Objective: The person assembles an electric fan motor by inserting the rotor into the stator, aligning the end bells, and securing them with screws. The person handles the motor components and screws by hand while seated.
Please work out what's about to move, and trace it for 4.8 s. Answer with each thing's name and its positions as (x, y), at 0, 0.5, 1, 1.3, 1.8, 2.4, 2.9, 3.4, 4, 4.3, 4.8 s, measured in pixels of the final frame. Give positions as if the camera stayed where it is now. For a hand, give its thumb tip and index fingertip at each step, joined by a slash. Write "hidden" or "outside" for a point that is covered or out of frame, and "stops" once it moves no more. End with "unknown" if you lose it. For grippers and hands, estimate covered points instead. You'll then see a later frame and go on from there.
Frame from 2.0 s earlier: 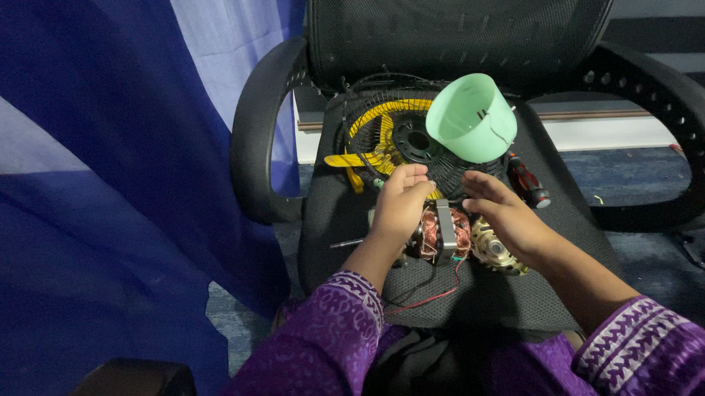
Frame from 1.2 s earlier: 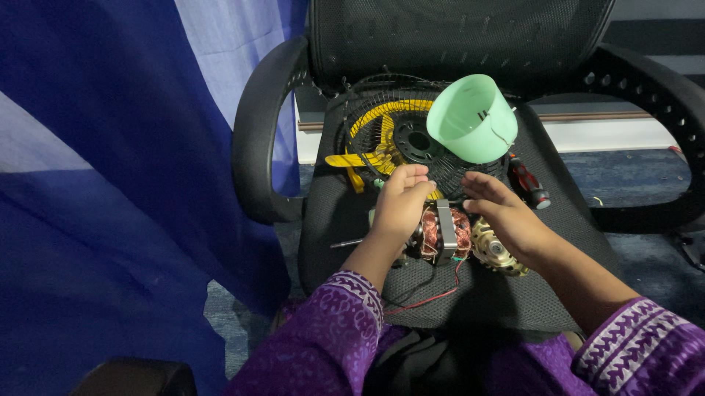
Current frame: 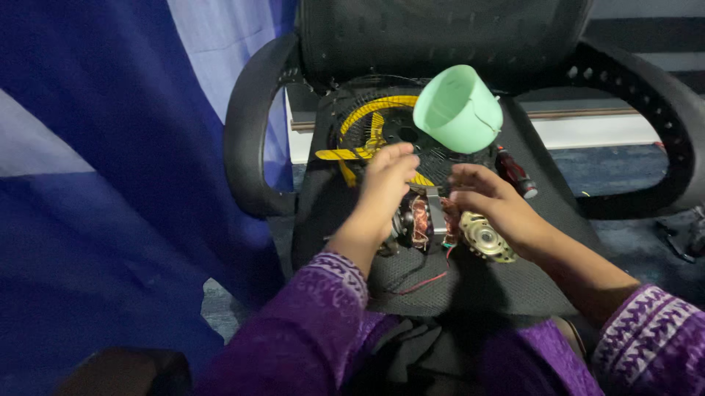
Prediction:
copper-wound motor stator: (432, 220) (428, 218) (439, 217) (440, 217) (432, 222) (430, 221) (433, 219) (430, 242) stops
perforated metal front end bell: (388, 242) (388, 242) (388, 242) (388, 242) (388, 242) (369, 235) (358, 231) (416, 203) (421, 198) (429, 198) (428, 202)
silver rotor with shaft: (399, 223) (399, 223) (399, 223) (399, 223) (399, 223) (394, 215) (414, 189) (436, 181) (435, 183) (443, 187) (444, 190)
left hand: (414, 160)/(413, 148) (406, 181)/(402, 164) (430, 242)/(433, 188) (428, 241)/(430, 185) (398, 191)/(396, 163) (393, 228)/(358, 192) (403, 195)/(395, 164) (446, 199)/(425, 149) (450, 202)/(422, 144) (454, 223)/(429, 135) (446, 219)/(429, 147)
right hand: (459, 195)/(451, 172) (435, 226)/(433, 200) (440, 248)/(440, 187) (440, 254)/(445, 190) (436, 251)/(437, 190) (435, 250)/(437, 188) (440, 248)/(440, 192) (470, 184)/(454, 186) (461, 192)/(453, 181) (461, 199)/(455, 182) (462, 209)/(460, 176)

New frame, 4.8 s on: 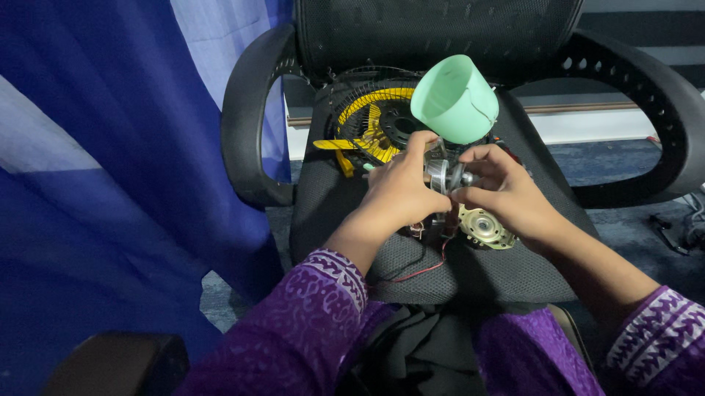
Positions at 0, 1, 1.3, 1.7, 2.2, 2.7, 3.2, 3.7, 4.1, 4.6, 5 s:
copper-wound motor stator: (435, 224) (435, 224) (435, 224) (430, 202) (427, 202) (429, 201) (425, 202) (427, 210) (429, 219) stops
perforated metal front end bell: (433, 163) (441, 181) (410, 173) (349, 194) (365, 196) (368, 198) (379, 207) (414, 203) (408, 191) (402, 191) (430, 171)
silver rotor with shaft: (445, 176) (464, 178) (429, 170) (370, 187) (385, 194) (383, 194) (395, 203) (428, 201) (438, 189) (434, 194) (461, 180)
left hand: (447, 205)/(430, 135) (419, 201)/(413, 175) (386, 183)/(382, 169) (337, 203)/(327, 196) (345, 201)/(340, 183) (372, 185)/(344, 163) (393, 244)/(369, 178) (424, 244)/(408, 171) (410, 223)/(416, 156) (403, 232)/(408, 154) (401, 149)/(378, 134)
right hand: (462, 196)/(460, 164) (459, 180)/(444, 174) (467, 168)/(447, 165) (450, 212)/(442, 185) (449, 222)/(440, 188) (446, 221)/(443, 190) (438, 220)/(443, 182) (425, 231)/(423, 185) (425, 212)/(421, 177) (430, 215)/(427, 172) (447, 190)/(440, 169)

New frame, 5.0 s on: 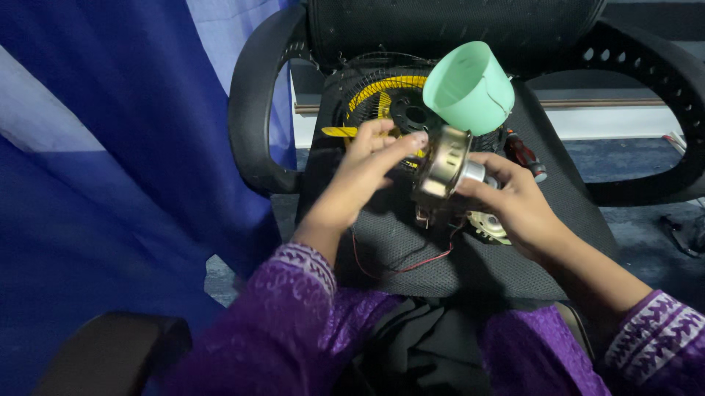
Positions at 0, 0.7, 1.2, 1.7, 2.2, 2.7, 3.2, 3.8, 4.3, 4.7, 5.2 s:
perforated metal front end bell: (443, 165) (432, 169) (434, 173) (437, 170) (485, 135) (474, 143) (440, 140) (480, 124) (468, 152) (446, 165) (465, 143)
silver rotor with shaft: (475, 175) (464, 173) (454, 179) (464, 183) (493, 186) (475, 191) (458, 167) (483, 177) (499, 171) (475, 180) (482, 188)
left hand: (414, 141)/(390, 126) (445, 139)/(451, 141) (448, 142)/(450, 149) (444, 143)/(449, 150) (462, 139)/(439, 141) (460, 137)/(449, 122) (434, 121)/(396, 137) (463, 123)/(430, 124) (447, 167)/(453, 121) (447, 137)/(451, 134) (448, 150)/(459, 147)
right hand: (460, 185)/(453, 164) (441, 178)/(451, 163) (451, 174)/(457, 174) (440, 193)/(463, 165) (489, 151)/(480, 160) (471, 166)/(455, 179) (438, 180)/(447, 168) (479, 150)/(473, 161) (469, 175)/(459, 173) (452, 190)/(456, 161) (477, 166)/(466, 175)

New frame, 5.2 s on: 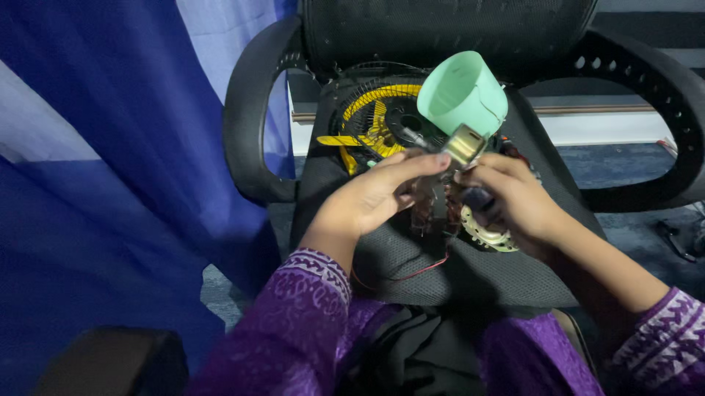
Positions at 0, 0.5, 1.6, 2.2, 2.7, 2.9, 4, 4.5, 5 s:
perforated metal front end bell: (458, 150) (440, 174) (446, 164) (453, 165) (450, 165) (448, 169) (475, 160) (445, 164) (493, 139)
silver rotor with shaft: (476, 195) (473, 186) (415, 135) (423, 136) (472, 182) (470, 185) (496, 212) (461, 175) (514, 192)
left hand: (442, 158)/(452, 154) (446, 142)/(455, 158) (460, 144)/(433, 131) (471, 140)/(439, 127) (468, 138)/(440, 132) (465, 141)/(436, 137) (471, 166)/(481, 177) (453, 132)/(449, 140) (462, 140)/(473, 149)
right hand: (470, 173)/(460, 182) (452, 191)/(459, 176) (447, 182)/(439, 188) (456, 179)/(443, 182) (455, 192)/(469, 182) (462, 199)/(470, 188) (481, 168)/(475, 198) (454, 183)/(461, 176) (501, 154)/(488, 162)

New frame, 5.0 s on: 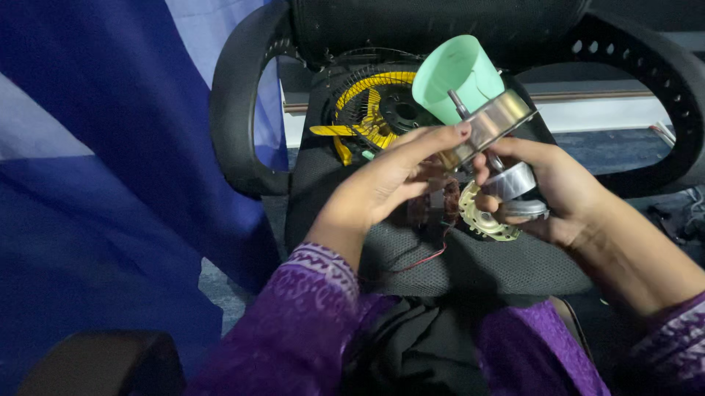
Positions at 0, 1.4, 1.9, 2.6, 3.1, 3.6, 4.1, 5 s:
perforated metal front end bell: (488, 128) (481, 141) (384, 145) (409, 136) (385, 176) (379, 202) (381, 207) (364, 197)
silver rotor with shaft: (509, 183) (492, 198) (461, 172) (471, 178) (528, 198) (571, 196) (555, 199) (558, 203)
left hand: (456, 129)/(467, 139) (489, 150)/(454, 120) (388, 103)/(359, 107) (389, 114)/(404, 121) (402, 161)/(373, 162) (406, 221)/(366, 187) (394, 231)/(375, 186) (433, 237)/(413, 203)
right hand: (496, 144)/(482, 152) (490, 162)/(469, 175) (452, 199)/(461, 197) (479, 191)/(470, 199) (534, 175)/(515, 177) (564, 193)/(583, 180) (537, 209)/(565, 187) (486, 220)/(491, 210)

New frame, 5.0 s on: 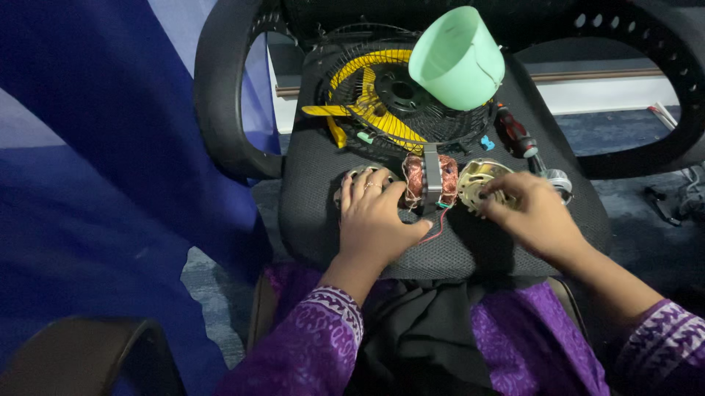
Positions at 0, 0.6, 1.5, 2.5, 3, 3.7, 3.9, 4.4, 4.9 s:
copper-wound motor stator: (431, 179) (431, 179) (431, 179) (423, 171) (436, 179) (425, 200) (433, 206) stops
silver rotor with shaft: (555, 185) (546, 181) (538, 177) (544, 180) (574, 166) (518, 190) (490, 198) (465, 206) (461, 209)
left hand: (427, 223)/(405, 188) (420, 214)/(399, 192) (412, 219)/(398, 191) (456, 180)/(382, 153) (425, 168)/(394, 148) (406, 179)/(413, 169) (420, 186)/(407, 175) (424, 189)/(411, 175) (421, 192)/(411, 175)
right hand: (481, 205)/(487, 194) (535, 193)/(558, 164) (542, 179)/(557, 163) (539, 185)/(550, 169) (576, 166)/(586, 152) (543, 173)/(503, 174) (512, 185)/(478, 181) (480, 194)/(463, 187) (469, 208)/(471, 185)

